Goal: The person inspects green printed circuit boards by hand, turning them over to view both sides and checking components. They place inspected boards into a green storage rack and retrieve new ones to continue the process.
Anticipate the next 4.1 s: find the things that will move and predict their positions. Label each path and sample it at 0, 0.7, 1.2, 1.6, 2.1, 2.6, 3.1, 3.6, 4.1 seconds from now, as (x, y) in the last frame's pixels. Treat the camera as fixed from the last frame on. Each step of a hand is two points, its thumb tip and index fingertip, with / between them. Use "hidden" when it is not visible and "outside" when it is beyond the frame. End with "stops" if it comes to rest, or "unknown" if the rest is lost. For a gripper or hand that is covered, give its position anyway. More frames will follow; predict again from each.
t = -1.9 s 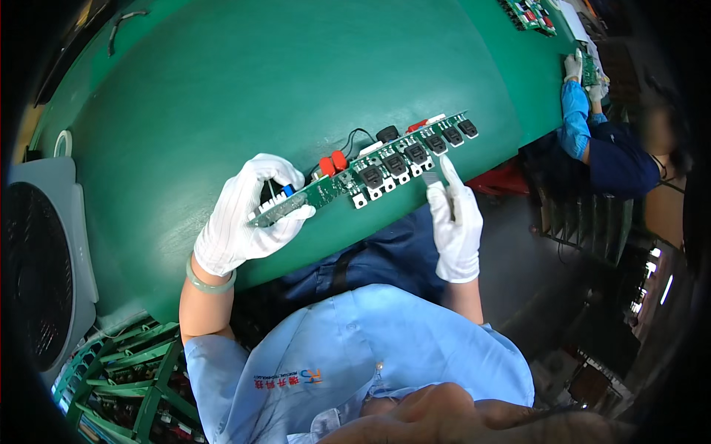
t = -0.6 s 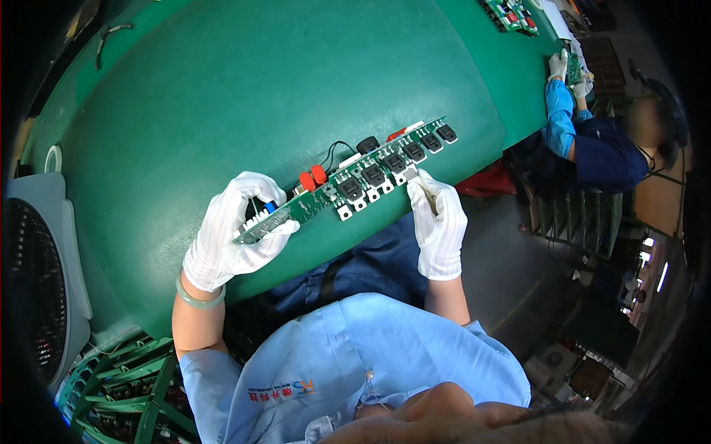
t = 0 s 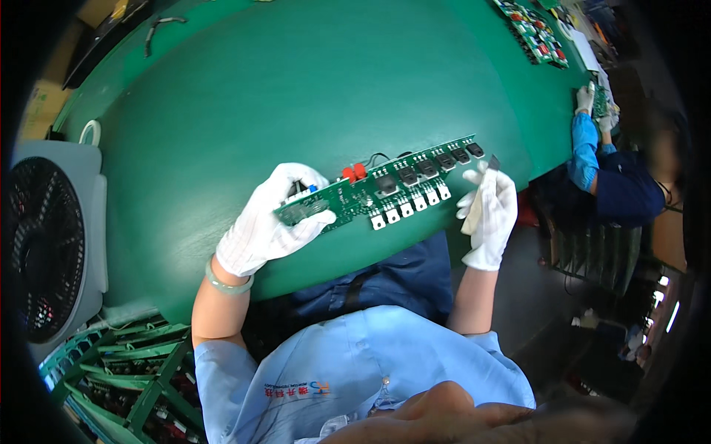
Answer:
green printed circuit board: (378, 186) (339, 167) stops
small blade with taped handle: (483, 189) (456, 143) stops
left hand: (328, 223)/(316, 184) (221, 131)/(279, 120) stops
right hand: (492, 176)/(484, 168) (435, 153)/(436, 155) (438, 151)/(425, 132) stops

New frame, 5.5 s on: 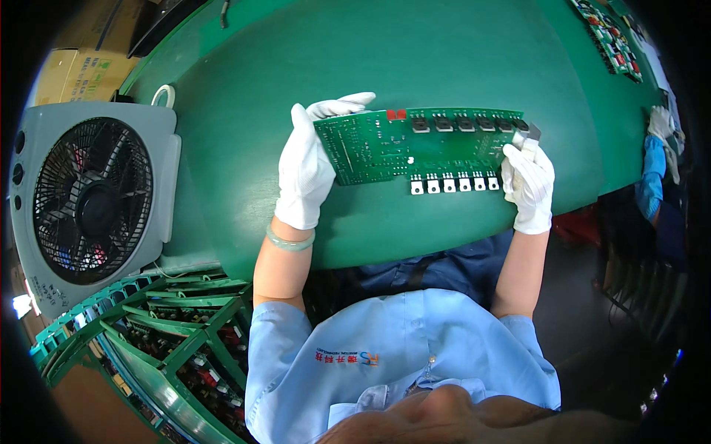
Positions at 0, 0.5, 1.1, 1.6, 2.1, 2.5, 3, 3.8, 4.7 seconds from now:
green printed circuit board: (420, 147) (413, 144) (408, 148) (410, 149) (408, 149) (406, 149) (412, 146) (440, 171) (438, 170)
small blade with taped handle: (529, 144) (528, 135) (429, 132) (433, 134) (427, 135) (425, 141) (485, 140) (570, 194) (568, 178)
left hand: (299, 105)/(356, 108) (338, 103)/(352, 101) (337, 110)/(351, 104) (335, 112)/(351, 107) (334, 113)/(350, 105) (335, 112)/(350, 106) (334, 105)/(350, 104) (338, 158)/(369, 151) (365, 168)/(371, 114)
right hand: (509, 148)/(505, 138) (521, 138)/(512, 123) (421, 143)/(436, 121) (424, 143)/(438, 124) (422, 146)/(433, 128) (423, 146)/(434, 128) (485, 148)/(487, 142) (553, 167)/(523, 159) (564, 161)/(539, 139)

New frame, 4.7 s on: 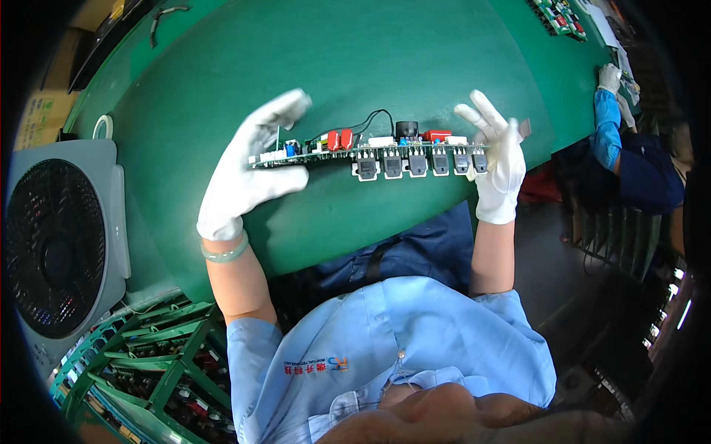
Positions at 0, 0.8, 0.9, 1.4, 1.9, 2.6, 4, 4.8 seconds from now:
green printed circuit board: (372, 152) (256, 66) (259, 68) (247, 69) (271, 66) (268, 70) (310, 95) (312, 89)
small blade with taped handle: (515, 138) (395, 175) (448, 184) (389, 197) (552, 198) (535, 106) (448, 66) (445, 56)
left hand: (293, 164)/(294, 109) (178, 118)/(193, 91) (180, 119)/(197, 94) (169, 127)/(188, 94) (183, 125)/(202, 91) (182, 121)/(203, 88) (219, 106)/(243, 89) (207, 116)/(240, 84)
right hand: (508, 121)/(478, 104) (400, 163)/(371, 136) (465, 171)/(444, 140) (381, 202)/(358, 170) (556, 181)/(557, 169) (513, 91)/(527, 86) (416, 68)/(401, 54) (416, 58)/(403, 49)

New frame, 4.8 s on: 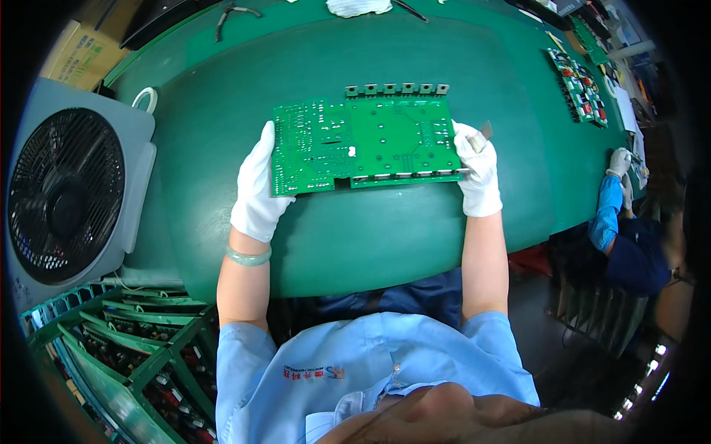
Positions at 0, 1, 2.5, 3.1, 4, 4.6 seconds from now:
green printed circuit board: (364, 144) (363, 143) (414, 233) (394, 241) (403, 249) (396, 244)
small blade with taped handle: (479, 139) (484, 140) (448, 274) (428, 278) stops
left hand: (273, 142)/(306, 120) (267, 130)/(306, 119) (381, 284)/(361, 269) (364, 297)/(347, 284) (374, 301)/(358, 292) (366, 299)/(349, 285)
right hand: (455, 136)/(445, 123) (458, 133)/(450, 120) (433, 282)/(450, 255) (428, 280)/(435, 270) (425, 280)/(430, 270) (424, 280)/(430, 272)

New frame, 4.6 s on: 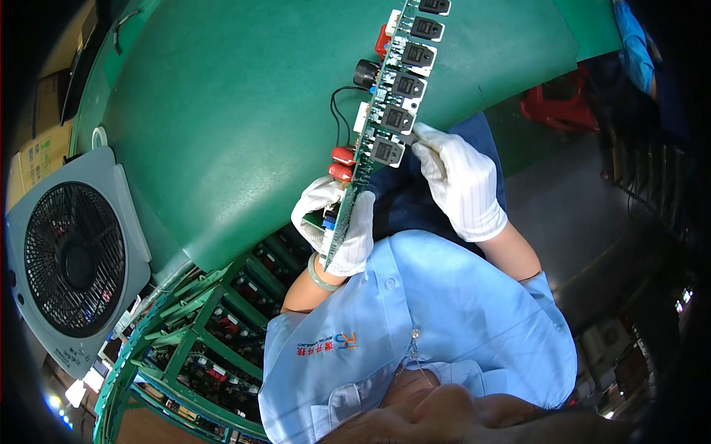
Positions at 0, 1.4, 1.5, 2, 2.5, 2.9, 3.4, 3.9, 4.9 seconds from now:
green printed circuit board: (373, 120) (321, 110) (321, 110) (320, 109) (317, 108) (316, 109) (321, 110) (325, 109) (310, 52)
small blade with taped handle: (424, 149) (395, 140) (390, 150) (401, 133) (394, 154) (535, 152) (538, 151) (541, 154) (453, 3)
left hand: (366, 199)/(332, 190) (297, 164)/(288, 139) (292, 164)/(288, 139) (295, 165)/(286, 137) (285, 165)/(294, 138) (269, 163)/(287, 133) (281, 157)/(296, 131) (288, 159)/(288, 132) (202, 78)/(236, 53)
right hand: (424, 152)/(424, 138) (394, 147)/(400, 130) (388, 155)/(393, 141) (392, 141)/(401, 127) (395, 155)/(398, 141) (533, 135)/(531, 144) (523, 152)/(547, 130) (526, 142)/(533, 136) (427, 12)/(419, 4)

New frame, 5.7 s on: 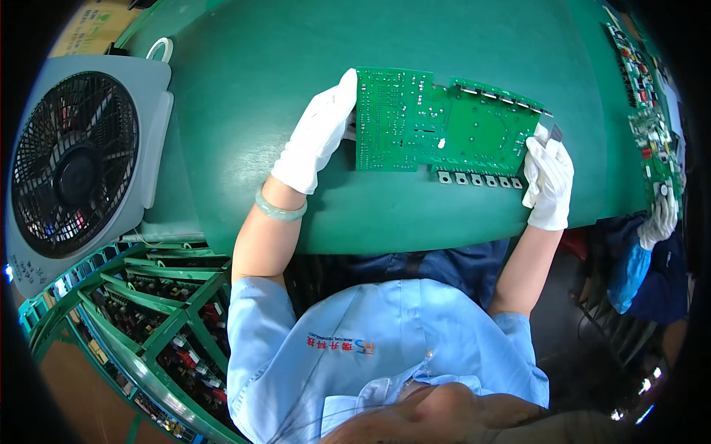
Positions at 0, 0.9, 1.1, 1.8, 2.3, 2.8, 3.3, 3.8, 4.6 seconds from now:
green printed circuit board: (447, 125) (445, 125) (445, 124) (465, 128) (448, 127) (458, 130) (464, 134) (459, 133) (458, 131)
small blade with taped handle: (551, 145) (552, 145) (552, 143) (551, 170) (564, 167) (565, 157) (564, 160) stops
left hand: (352, 70)/(381, 96) (357, 71)/(378, 89) (353, 65)/(381, 91) (384, 132)/(402, 84) (362, 88)/(375, 77) (370, 95)/(367, 87) (359, 88)/(360, 80) (352, 90)/(352, 79) (352, 93)/(354, 75)
right hand: (534, 138)/(530, 123) (534, 137)/(530, 123) (534, 138)/(530, 123) (550, 148)/(546, 131) (564, 139)/(558, 126) (550, 146)/(544, 132) (548, 153)/(540, 147) (541, 159)/(540, 128) (544, 159)/(542, 128)

